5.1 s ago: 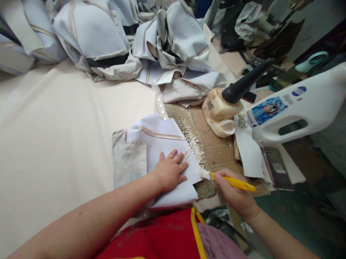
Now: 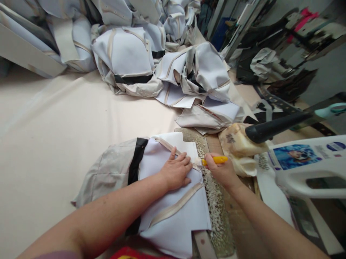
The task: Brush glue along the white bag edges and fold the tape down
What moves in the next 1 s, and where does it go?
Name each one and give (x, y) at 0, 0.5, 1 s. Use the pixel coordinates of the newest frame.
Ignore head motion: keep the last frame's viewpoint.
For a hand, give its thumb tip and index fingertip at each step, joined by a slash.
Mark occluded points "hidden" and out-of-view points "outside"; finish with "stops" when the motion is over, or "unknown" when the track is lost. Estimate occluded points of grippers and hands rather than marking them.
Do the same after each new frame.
yellow-handled glue brush: (212, 160) (215, 170) (218, 189)
right hand: (206, 153)/(206, 162) (211, 166)/(211, 176) (213, 184)/(215, 198)

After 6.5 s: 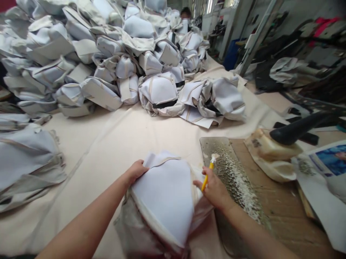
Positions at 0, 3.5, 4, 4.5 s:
yellow-handled glue brush: (208, 173) hidden hidden (308, 176)
white bag with grey lining: (162, 201) hidden (178, 164) (188, 191)

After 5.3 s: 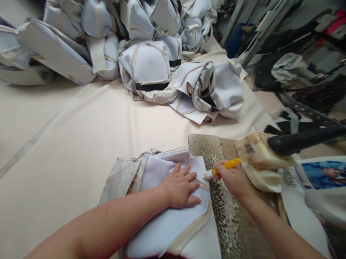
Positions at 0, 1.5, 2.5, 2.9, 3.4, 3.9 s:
yellow-handled glue brush: (223, 168) (226, 191) (237, 212) (235, 206) (247, 244) outside
left hand: (202, 204)/(200, 186) (202, 203)/(201, 186) outside/(211, 241) (208, 256)/(206, 234) stops
right hand: (216, 163)/(215, 171) (221, 187)/(221, 195) (227, 206)/(228, 218) (227, 202)/(224, 210) (236, 241)/(231, 247) outside

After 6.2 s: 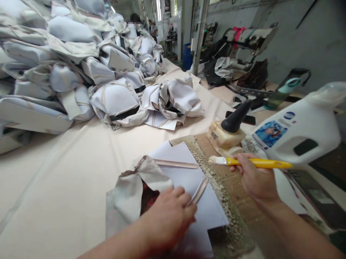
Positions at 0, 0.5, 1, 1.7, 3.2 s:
yellow-handled glue brush: (250, 163) (205, 150) (201, 149) (200, 148) (207, 156)
white bag with grey lining: (165, 201) (169, 193) (167, 192) (169, 193) (166, 197)
left hand: (193, 223)/(190, 211) (193, 181)/(191, 169) (192, 180)/(191, 169) (192, 181)/(191, 169) (196, 180)/(194, 169)
right hand: (238, 155)/(234, 159) (200, 146)/(201, 154) (197, 147)/(199, 154) (195, 147)/(198, 153) (203, 155)/(205, 163)

